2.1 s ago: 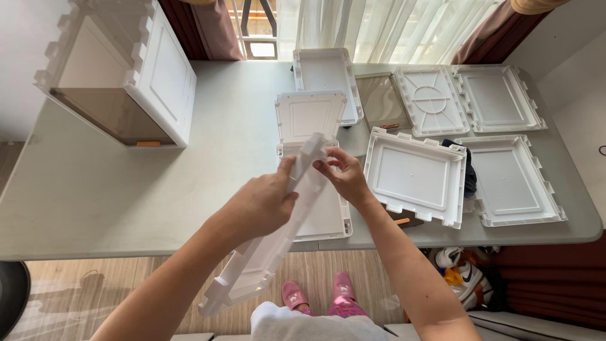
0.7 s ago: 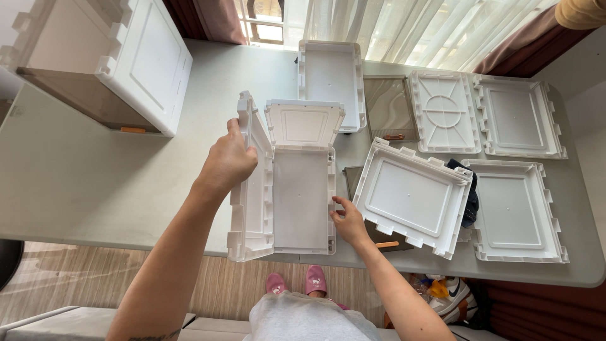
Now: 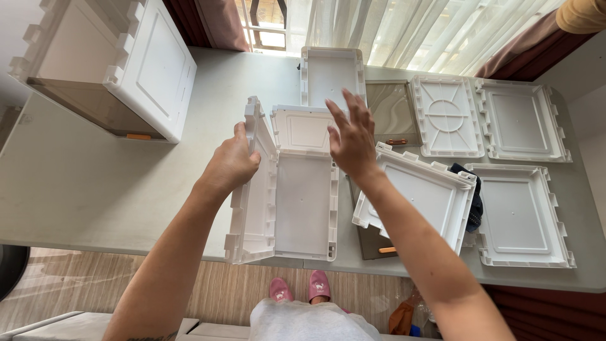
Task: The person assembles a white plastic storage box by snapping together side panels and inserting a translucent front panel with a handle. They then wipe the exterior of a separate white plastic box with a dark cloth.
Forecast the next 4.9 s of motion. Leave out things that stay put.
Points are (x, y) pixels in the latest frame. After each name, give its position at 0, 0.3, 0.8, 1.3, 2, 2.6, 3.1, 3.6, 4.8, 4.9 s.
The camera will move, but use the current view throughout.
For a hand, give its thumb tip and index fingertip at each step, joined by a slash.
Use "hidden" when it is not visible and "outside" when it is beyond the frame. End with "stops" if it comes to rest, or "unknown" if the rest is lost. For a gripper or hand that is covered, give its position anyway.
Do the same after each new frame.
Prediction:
white plastic side panel: (254, 189) (250, 187) (244, 184) (235, 181) (243, 182) (257, 183) (258, 184) (253, 185) stops
left hand: (255, 154)/(237, 123) (253, 152)/(239, 119) (253, 146)/(240, 114) (236, 147)/(221, 117) (242, 149)/(225, 118) (264, 148)/(247, 118) (264, 149)/(248, 121) (258, 150)/(245, 121) stops
right hand: (332, 130)/(329, 102) (344, 125)/(324, 105) (350, 129)/(334, 109) (354, 128)/(340, 107) (353, 128)/(339, 108) (352, 129)/(336, 110) (338, 120)/(335, 114) (338, 120)/(336, 111) (329, 118)/(329, 113) (334, 120)/(329, 114)

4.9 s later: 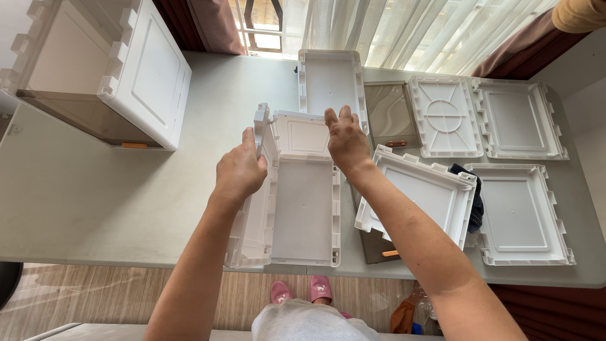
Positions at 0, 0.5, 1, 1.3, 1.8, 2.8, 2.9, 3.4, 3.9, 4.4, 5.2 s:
white plastic storage box frame: (305, 189) (305, 189) (307, 188) (308, 189) (305, 189) (300, 194) (300, 194) (300, 188) (277, 191) (260, 184) (253, 174)
white plastic side panel: (254, 192) (253, 194) (256, 194) (256, 194) (255, 193) (259, 194) (259, 194) (256, 196) (233, 192) (217, 181) (213, 170)
left hand: (258, 159)/(245, 129) (259, 160)/(247, 129) (263, 160)/(250, 129) (264, 160)/(251, 128) (264, 159)/(249, 127) (248, 189)/(233, 162) (244, 204)/(231, 175) (251, 234)/(240, 198) (228, 228)/(220, 198) (226, 241)/(219, 226) (225, 245)/(225, 249)
right hand: (335, 126)/(331, 120) (337, 127)/(330, 120) (339, 129)/(331, 121) (339, 130)/(330, 121) (334, 130)/(328, 121) (340, 149)/(354, 125) (344, 165)/(359, 145) (337, 226)/(346, 213) (312, 232)/(325, 217) (305, 237)/(306, 208) (298, 229)/(298, 200)

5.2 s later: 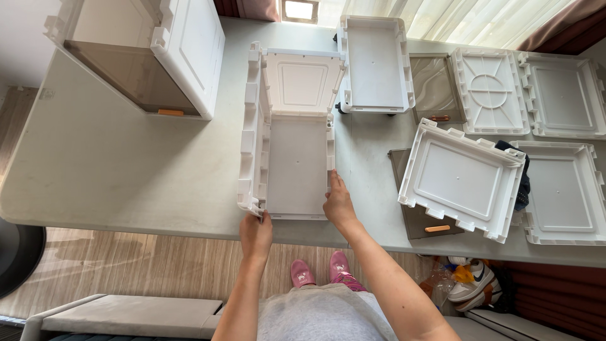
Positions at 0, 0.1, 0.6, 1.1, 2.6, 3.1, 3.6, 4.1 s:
white plastic side panel: (459, 178) (459, 178) (459, 178) (459, 178) (459, 178) (459, 178) (443, 187) (441, 186)
left hand: (265, 211)/(264, 215) (265, 211)/(264, 217) (266, 207)/(265, 213) (237, 192)/(233, 172) (272, 135)/(254, 97) (322, 156)/(298, 121) (394, 184)/(381, 166) (399, 192)/(386, 178)
right hand: (335, 200)/(335, 170) (335, 199)/(335, 169) (334, 198)/(336, 170) (334, 198)/(336, 170) (327, 194)/(334, 170) (398, 181)/(402, 162) (491, 200)/(502, 188) (485, 204)/(501, 196)

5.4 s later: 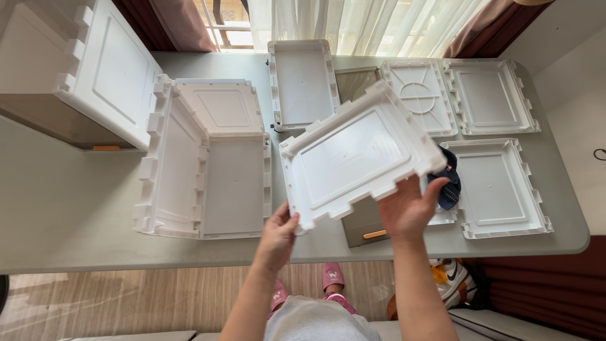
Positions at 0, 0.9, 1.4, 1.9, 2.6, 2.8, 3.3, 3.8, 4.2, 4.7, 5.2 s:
white plastic storage box frame: (220, 163) (220, 163) (216, 161) (220, 159) (228, 160) (228, 158) (222, 155) (205, 156) stops
white plastic side panel: (358, 157) (328, 160) (313, 167) (292, 165) (264, 153) (260, 152) (290, 144) (336, 152) (329, 186) (323, 166) (334, 168)
left hand: (297, 213)/(298, 197) (247, 223)/(251, 216) (255, 234)/(251, 216) (261, 239)/(263, 221) (267, 231)/(264, 213) (267, 231)/(264, 214) (250, 244)/(261, 216) (253, 177)/(255, 151) (309, 163)/(307, 138) (268, 166)/(268, 170) (282, 182)/(289, 190)
right hand: (440, 180)/(404, 151) (368, 176)/(375, 150) (347, 166)/(354, 120) (324, 154)/(324, 111) (280, 150)/(275, 100) (276, 149)/(273, 99) (317, 128)/(319, 92) (350, 122)/(345, 109) (341, 158)/(333, 150) (375, 117)/(386, 87) (389, 156)/(414, 117)

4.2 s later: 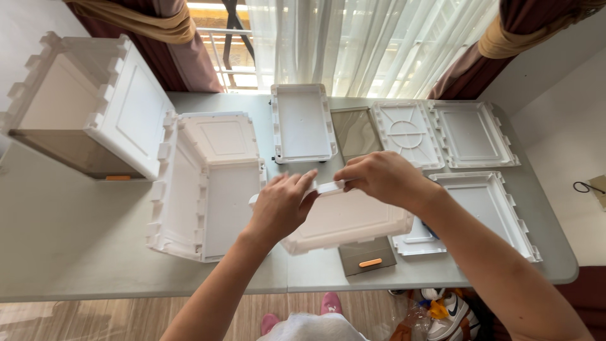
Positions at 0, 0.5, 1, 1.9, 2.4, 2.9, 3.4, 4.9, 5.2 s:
white plastic side panel: (336, 213) (327, 196) (336, 198) (321, 192) (291, 186) (285, 182) (275, 181) (268, 179) (267, 180)
left hand: (317, 193)/(314, 171) (277, 196)/(277, 199) (288, 211)/(294, 219) (274, 217)/(268, 206) (200, 193)/(192, 173) (205, 194)/(184, 172) stops
right hand: (345, 188)/(338, 181) (374, 152)/(382, 127) (387, 185)/(407, 151) (338, 182)/(328, 152) (308, 172)/(303, 146) (292, 172)/(288, 145) (278, 174)/(273, 147) (263, 180)/(262, 153) (263, 180)/(261, 153)

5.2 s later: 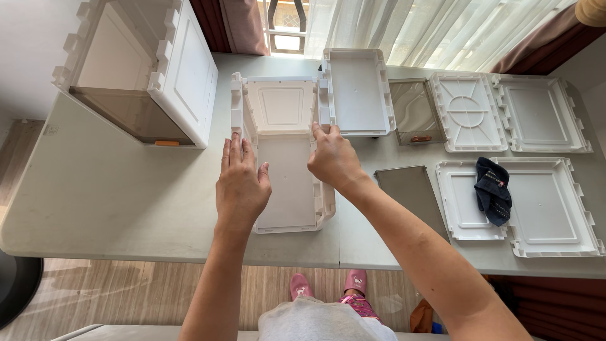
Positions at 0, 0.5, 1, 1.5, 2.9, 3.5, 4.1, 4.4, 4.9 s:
white plastic storage box frame: (283, 156) (286, 160) (285, 158) (278, 162) (269, 158) (278, 159) stops
white plastic side panel: (242, 152) (245, 153) (246, 154) (245, 165) (237, 147) (267, 134) (266, 134) stops
white plastic side panel: (323, 153) (326, 156) (324, 155) (322, 156) (306, 180) (289, 201) (295, 202) (293, 198) (292, 197)
left hand: (263, 166)/(245, 141) (266, 167)/(245, 142) (268, 171)/(248, 146) (344, 209)/(313, 177) (276, 227)/(275, 201) (229, 222)/(236, 195) (251, 222)/(244, 213) stops
right hand: (320, 153)/(318, 123) (320, 153)/(318, 125) (317, 156)/(316, 129) (312, 153)/(314, 128) (335, 155)/(320, 130) (322, 191)/(307, 162) (303, 203)/(299, 191) (301, 200)/(298, 191) (300, 199)/(299, 189)

